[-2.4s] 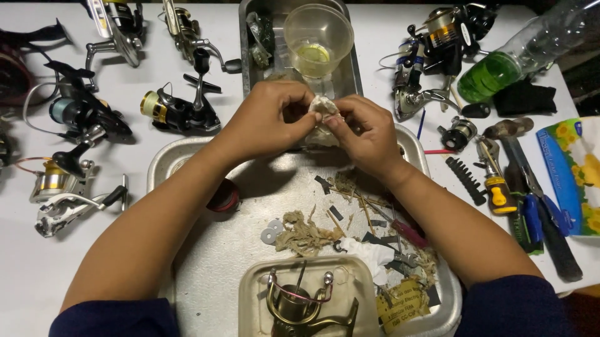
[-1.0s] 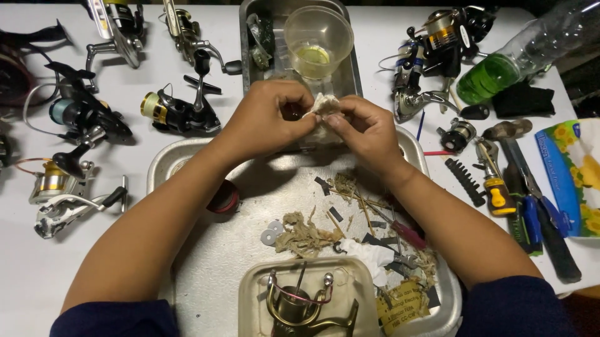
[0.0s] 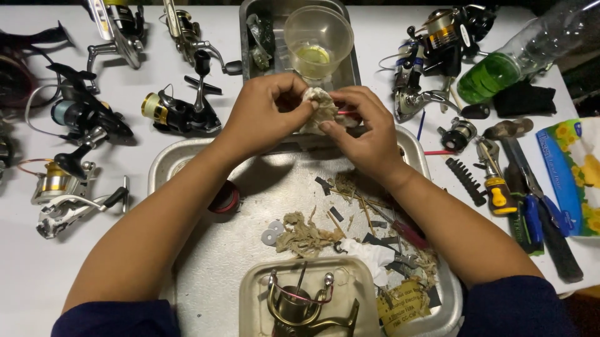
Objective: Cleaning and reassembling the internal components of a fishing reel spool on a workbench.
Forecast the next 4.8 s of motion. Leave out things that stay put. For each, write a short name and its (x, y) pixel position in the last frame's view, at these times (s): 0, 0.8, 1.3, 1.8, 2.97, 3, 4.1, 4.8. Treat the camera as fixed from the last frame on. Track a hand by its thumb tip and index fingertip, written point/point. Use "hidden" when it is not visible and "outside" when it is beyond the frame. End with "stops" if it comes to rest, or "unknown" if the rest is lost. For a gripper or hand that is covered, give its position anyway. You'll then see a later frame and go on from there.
stained white tissue: (319, 109) (324, 107) (325, 107) (321, 112) (325, 121) (325, 122) (316, 128) (311, 106)
tan felt drag washer: hidden hidden hidden hidden (319, 110) (319, 110) (321, 116) (338, 107)
left hand: (311, 106)/(311, 109) (315, 102)/(325, 99) (321, 109)/(326, 106) (318, 107)/(324, 108) (308, 117)/(316, 112) (308, 118)/(316, 112) (309, 123)/(316, 120) (300, 90)/(304, 91)
right hand: (320, 123)/(329, 102) (320, 126)/(333, 106) (321, 116)/(332, 111) (329, 109)/(329, 110) (343, 104)/(338, 112) (343, 104)/(339, 111) (327, 124)/(331, 117) (339, 107)/(344, 105)

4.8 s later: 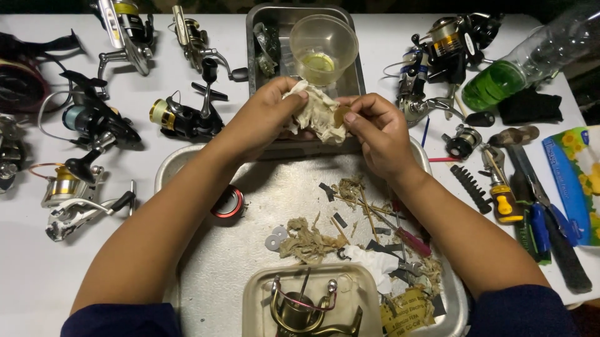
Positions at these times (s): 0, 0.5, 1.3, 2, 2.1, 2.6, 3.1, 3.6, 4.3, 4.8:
stained white tissue: (316, 112) (309, 103) (316, 99) (322, 142) (314, 142) (320, 129) (318, 128) (321, 139) (322, 125) (312, 130)
tan felt drag washer: (342, 114) (334, 120) (351, 105) (334, 119) (337, 118) (337, 120) (350, 113) (342, 120) (352, 106) (333, 121)
left hand: (305, 97)/(309, 97) (323, 129)/(313, 77) (309, 102)/(315, 64) (316, 130)/(324, 138) (329, 137)/(326, 139) (329, 136)/(322, 134) (324, 128)/(326, 129) (318, 127)/(323, 125) (319, 120)/(324, 126) (320, 118)/(321, 111)
right hand: (344, 114)/(349, 112) (337, 122)/(344, 118) (355, 105)/(358, 101) (341, 125)/(346, 119) (342, 121)/(347, 116) (342, 122)/(346, 119) (356, 114)/(355, 111) (346, 122)/(348, 117) (359, 108)/(361, 105) (341, 121)/(342, 119)

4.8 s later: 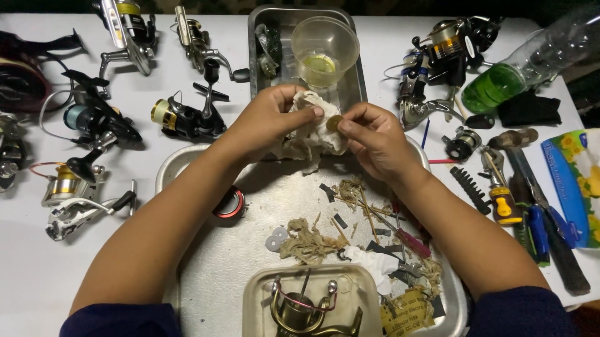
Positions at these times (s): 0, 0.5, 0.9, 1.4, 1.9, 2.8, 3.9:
stained white tissue: (314, 131) (314, 128) (313, 119) (320, 121) (322, 122) (317, 131) (324, 135)
tan felt drag washer: (335, 123) (338, 124) (329, 125) (324, 129) (325, 133) hidden hidden
left hand: (322, 120)/(323, 112) (314, 112)/(315, 106) (323, 134)/(317, 102) (316, 133)/(318, 99) (319, 136)/(320, 97) (320, 129)/(324, 80) (331, 131)/(331, 128)
right hand: (342, 122)/(344, 121) (340, 125)/(346, 122) (334, 126)/(342, 115) (337, 122)/(344, 97) (340, 121)/(347, 93) (341, 126)/(347, 103) (335, 124)/(335, 123)

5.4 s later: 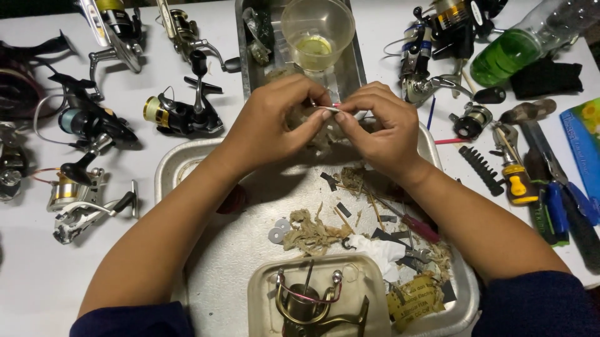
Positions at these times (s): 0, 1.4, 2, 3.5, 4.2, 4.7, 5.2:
left hand: (324, 114)/(326, 108) (322, 117)/(323, 114) (321, 115)/(322, 114) (318, 121)/(317, 129) (327, 129)/(319, 105) (315, 100)/(312, 97) (308, 100)/(314, 98)
right hand: (335, 113)/(338, 112) (330, 118)/(331, 118) (329, 118)/(329, 125) (332, 120)/(339, 144) (341, 105)/(335, 107) (335, 115)/(337, 91) (335, 114)/(323, 110)

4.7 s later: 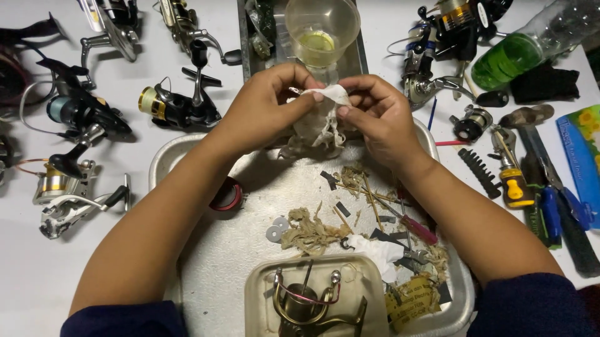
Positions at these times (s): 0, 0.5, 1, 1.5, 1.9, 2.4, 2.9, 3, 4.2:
stained white tissue: (319, 120) (319, 123) (324, 127) (322, 126) (319, 118) (315, 197) stops
tan felt drag washer: hidden hidden (330, 106) (332, 105) (347, 108) (373, 69) (325, 94) (309, 112) hidden
red-rimmed reel spool: (226, 196) (226, 196) (226, 196) (226, 196) (226, 196) (226, 196) (226, 196) (226, 196) (262, 175)
left hand: (321, 97)/(318, 94) (314, 97)/(320, 95) (321, 107)/(329, 106) (319, 100)/(326, 102) (310, 88)/(317, 91) (356, 193)/(364, 178) (228, 170)/(231, 152) (234, 202)/(225, 158) (279, 197)/(268, 154)
right hand: (339, 113)/(342, 89) (340, 112)/(328, 107) (328, 116)/(337, 107) (329, 112)/(335, 105) (352, 100)/(348, 110) (383, 68)/(383, 67) (330, 99)/(327, 93) (315, 115)/(309, 109) (272, 177)/(266, 173)

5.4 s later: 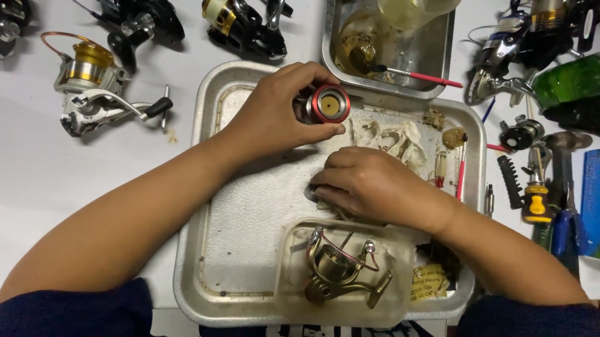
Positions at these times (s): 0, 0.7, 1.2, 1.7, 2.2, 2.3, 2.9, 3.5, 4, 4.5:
red-rimmed reel spool: (329, 105) (335, 113) (333, 119) (333, 119) (333, 107) (331, 101) (332, 103) (333, 104) (335, 107) (332, 114)
gray metal washer: (310, 193) (356, 123) (335, 120) (334, 121) (332, 109) (330, 102) (331, 105) (332, 105) (335, 108) hidden
gray metal washer: (323, 183) (323, 183) (323, 183) (323, 183) (323, 183) (323, 183) hidden hidden (362, 100) (336, 115)
left hand: (339, 130)/(335, 90) (342, 141)/(344, 97) (338, 147)/(345, 97) (338, 148)/(346, 99) (341, 135)/(341, 92) (340, 129)/(337, 85) (340, 130)/(338, 85) (339, 130)/(341, 82) (340, 135)/(345, 85) (337, 144)/(345, 94)
right hand: (314, 193)/(314, 182) (364, 131)/(362, 127) (345, 121)/(340, 115) (339, 120)/(341, 113) (351, 150)/(351, 150) (328, 181)/(331, 176) (330, 189)/(332, 182) (329, 194)/(324, 178) (366, 110)/(364, 96) (347, 115)/(342, 107)

